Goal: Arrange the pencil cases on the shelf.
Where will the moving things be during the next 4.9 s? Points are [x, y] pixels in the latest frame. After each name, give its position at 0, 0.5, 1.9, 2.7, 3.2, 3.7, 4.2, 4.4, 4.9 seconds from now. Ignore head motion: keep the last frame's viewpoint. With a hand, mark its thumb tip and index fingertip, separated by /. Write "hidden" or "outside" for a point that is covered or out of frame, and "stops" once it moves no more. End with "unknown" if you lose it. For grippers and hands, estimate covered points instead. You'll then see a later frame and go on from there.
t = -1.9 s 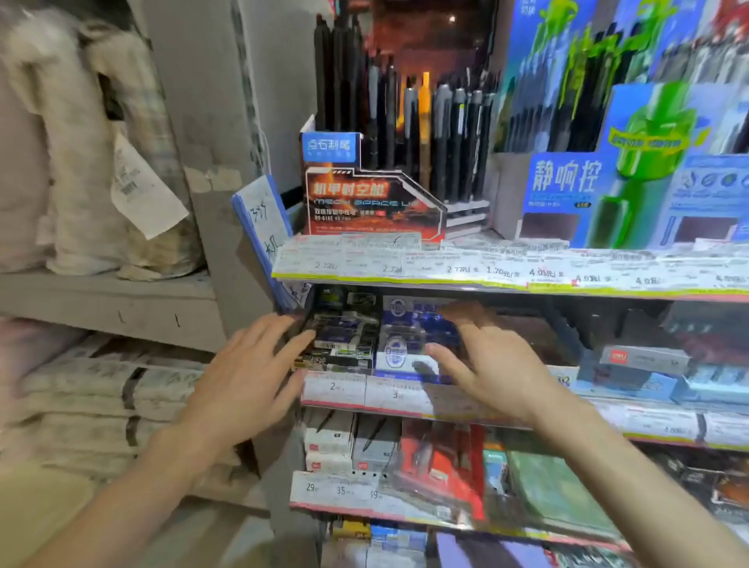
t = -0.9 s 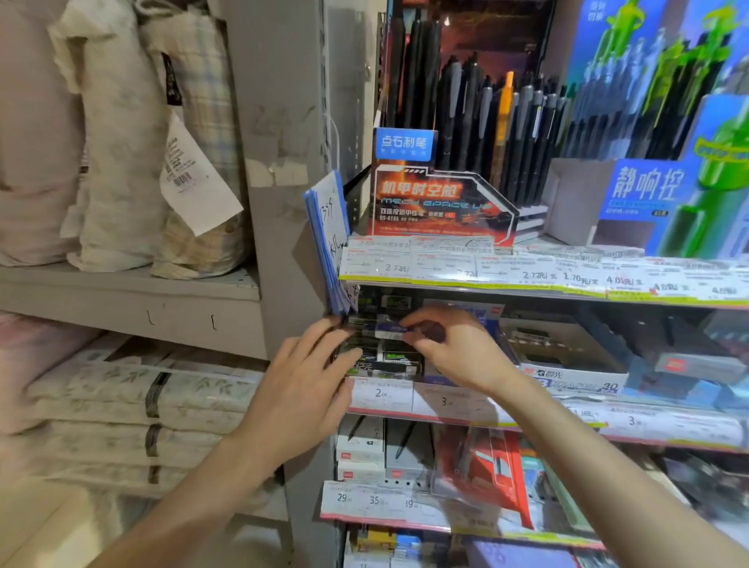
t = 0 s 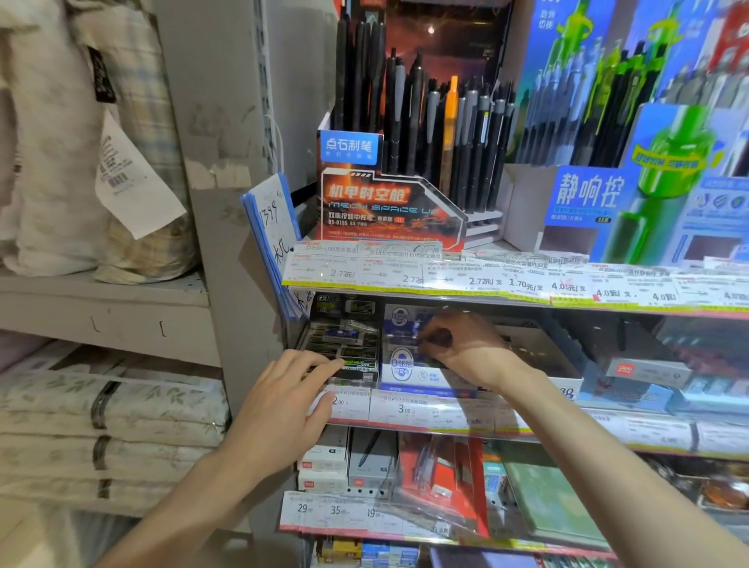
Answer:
left hand: [331, 394]/[337, 363] [332, 392]/[339, 362] [343, 376]/[341, 359] [360, 374]/[358, 360] [355, 375]/[354, 356] [426, 399]/[428, 372] [445, 397]/[437, 371] [444, 396]/[437, 371] [435, 391]/[436, 369]
right hand: [418, 344]/[421, 341] [417, 335]/[421, 328] [435, 332]/[431, 328] [414, 352]/[413, 351] [466, 365]/[490, 368] [503, 419]/[519, 381] [524, 382]/[528, 384] [507, 341]/[509, 343] [501, 335]/[493, 332]

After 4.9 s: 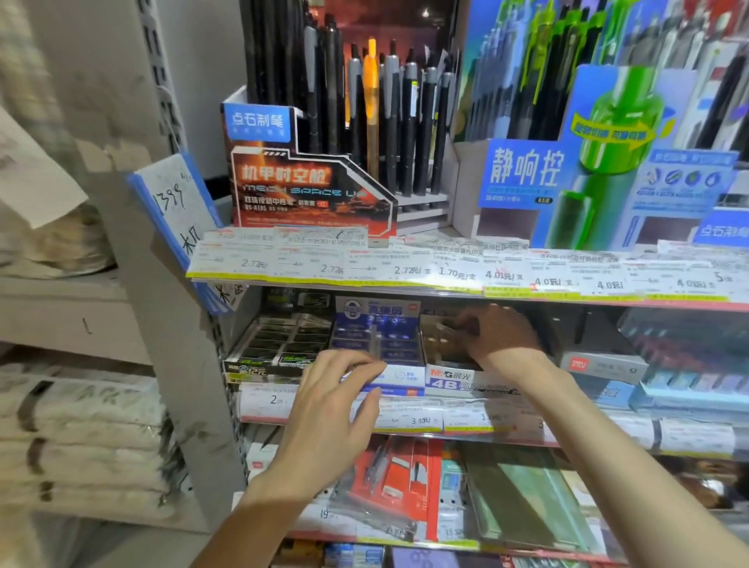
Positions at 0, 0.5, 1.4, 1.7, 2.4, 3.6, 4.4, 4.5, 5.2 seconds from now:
black wrapped eraser: [452, 327] [343, 325] [307, 328] hidden hidden hidden hidden hidden hidden
black wrapped eraser: hidden hidden hidden hidden [451, 349] [305, 330] [306, 329] [307, 330] [305, 322]
left hand: [376, 389]/[381, 365] [294, 382]/[296, 359] [299, 375]/[296, 362] [307, 368]/[295, 362] [311, 368]/[298, 361] [296, 372]/[298, 359] [274, 351]/[286, 353] [276, 352]/[287, 355] [283, 350]/[284, 334]
right hand: [457, 328]/[450, 325] [359, 326]/[352, 323] [310, 323]/[309, 328] [422, 324]/[422, 329] [464, 358]/[453, 355] [308, 327]/[308, 331] [319, 335]/[320, 345] [319, 335]/[319, 344] [322, 323]/[323, 319]

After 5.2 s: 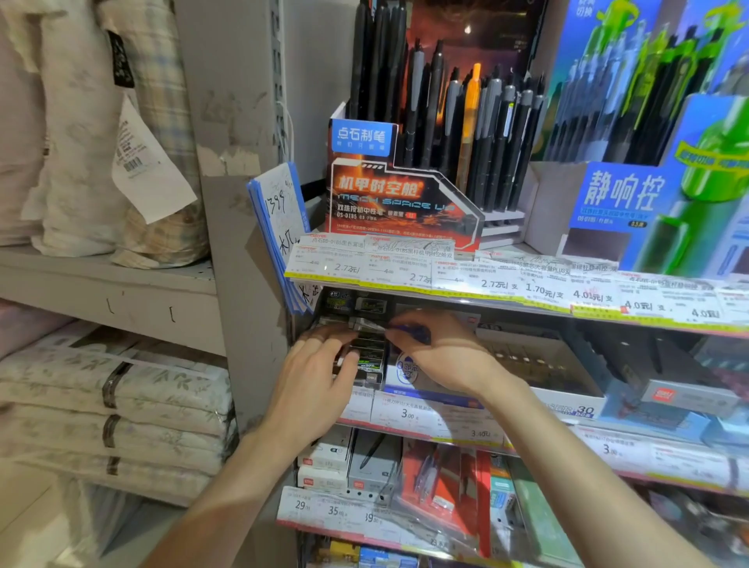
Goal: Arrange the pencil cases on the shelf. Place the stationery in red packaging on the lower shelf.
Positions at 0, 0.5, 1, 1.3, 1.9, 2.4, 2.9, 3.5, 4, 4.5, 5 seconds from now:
red stationery packs: [442, 490] [442, 490] [442, 490] [442, 490] [448, 492] [431, 518] outside outside outside outside outside
left hand: [350, 352]/[349, 337] [357, 406]/[361, 373] [357, 480]/[357, 438] [403, 535]/[390, 489] [412, 482]/[405, 460] [406, 504]/[398, 476] [407, 563]/[392, 529] outside outside outside outside
right hand: [389, 329]/[387, 326] [447, 414]/[485, 379] [499, 552]/[542, 506] outside/[587, 543] [494, 495]/[505, 479] [464, 502]/[479, 505] outside outside outside outside outside

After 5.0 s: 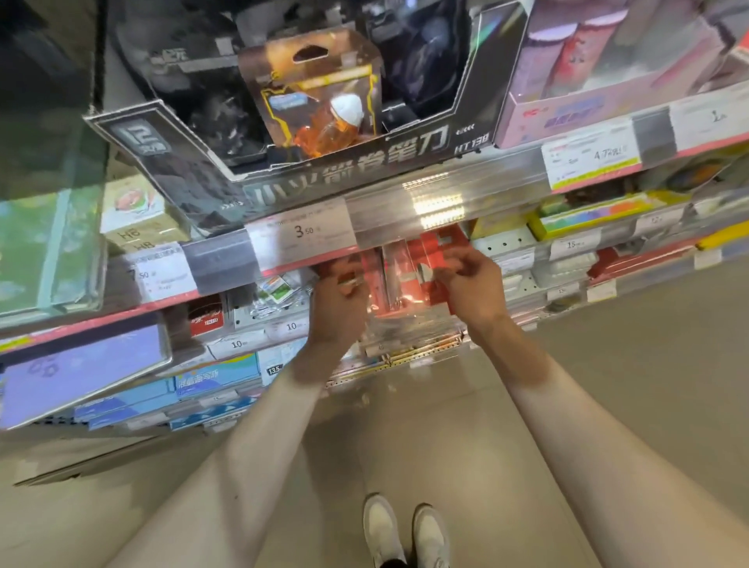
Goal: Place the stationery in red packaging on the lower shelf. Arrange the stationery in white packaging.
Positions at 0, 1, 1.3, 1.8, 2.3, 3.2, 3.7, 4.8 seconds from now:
red stationery packs: [406, 279] [401, 255] [402, 254] [318, 288] stops
left hand: [363, 281]/[367, 258] [372, 272]/[367, 255] [384, 278]/[369, 248] [378, 291]/[360, 263] [335, 467]/[342, 443] outside unknown
right hand: [445, 276]/[441, 265] [431, 255]/[428, 253] [427, 263]/[432, 243] [432, 280]/[449, 253] [432, 442]/[442, 398] outside unknown

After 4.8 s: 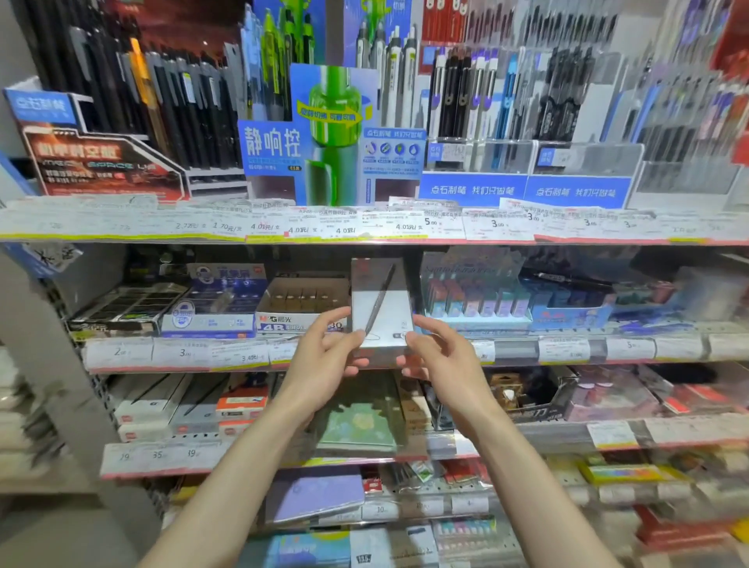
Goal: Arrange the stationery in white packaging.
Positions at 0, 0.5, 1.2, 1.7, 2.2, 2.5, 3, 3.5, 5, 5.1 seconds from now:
white pen box: [382, 302] [313, 392] [146, 441] [163, 411] [160, 411] [170, 407] [183, 399] [180, 398] [215, 413] [215, 413]
left hand: [361, 329]/[354, 308] [298, 440]/[284, 405] [131, 480]/[138, 449] [155, 420]/[159, 398] [157, 436]/[157, 404] [172, 430]/[175, 396] [174, 416]/[181, 398] [168, 417]/[181, 400] outside/[409, 555] [430, 555]/[440, 543]
right hand: [410, 334]/[408, 318] [347, 432]/[344, 404] [177, 477]/[188, 456] [199, 427]/[209, 423] [199, 433]/[224, 414] [196, 428]/[224, 396] [214, 417]/[228, 407] [218, 418]/[228, 403] outside/[487, 565] outside/[520, 551]

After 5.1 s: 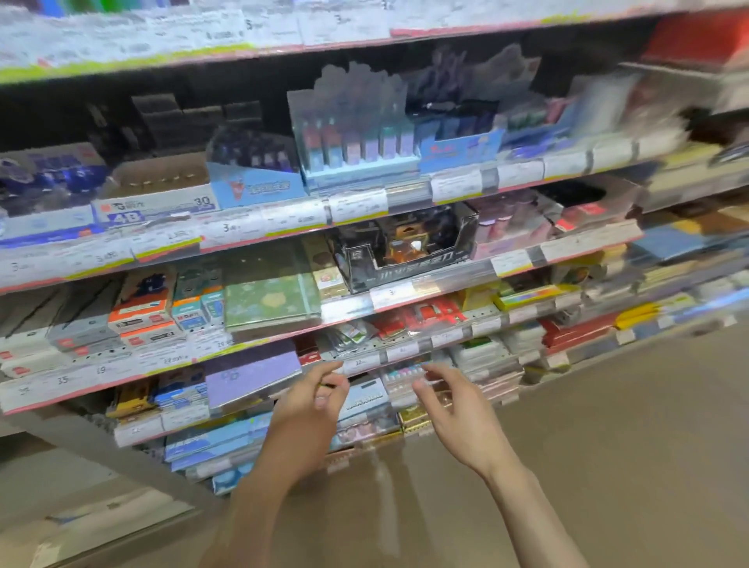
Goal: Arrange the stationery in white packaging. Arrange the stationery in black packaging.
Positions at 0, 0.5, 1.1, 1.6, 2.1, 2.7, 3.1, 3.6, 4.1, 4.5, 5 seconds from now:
black marker pen: [456, 107] [456, 107] [456, 107] [455, 96] [493, 111] [547, 227] [569, 260] [610, 233] [631, 204] hidden hidden
left hand: [342, 384]/[347, 373] [407, 254]/[406, 238] [460, 136]/[452, 118] [454, 109]/[432, 94] [493, 107]/[475, 101] [548, 221]/[549, 224] [564, 256]/[566, 255] [604, 229]/[600, 221] [617, 200]/[604, 184] [570, 225]/[565, 208] [572, 229]/[563, 212]
right hand: [418, 381]/[422, 363] [489, 264]/[488, 254] [512, 114]/[513, 104] [495, 89]/[485, 83] [542, 93]/[534, 84] [585, 202]/[575, 203] [608, 240]/[601, 245] [650, 223]/[644, 220] [665, 209]/[663, 204] [605, 191]/[605, 193] [596, 202]/[591, 200]

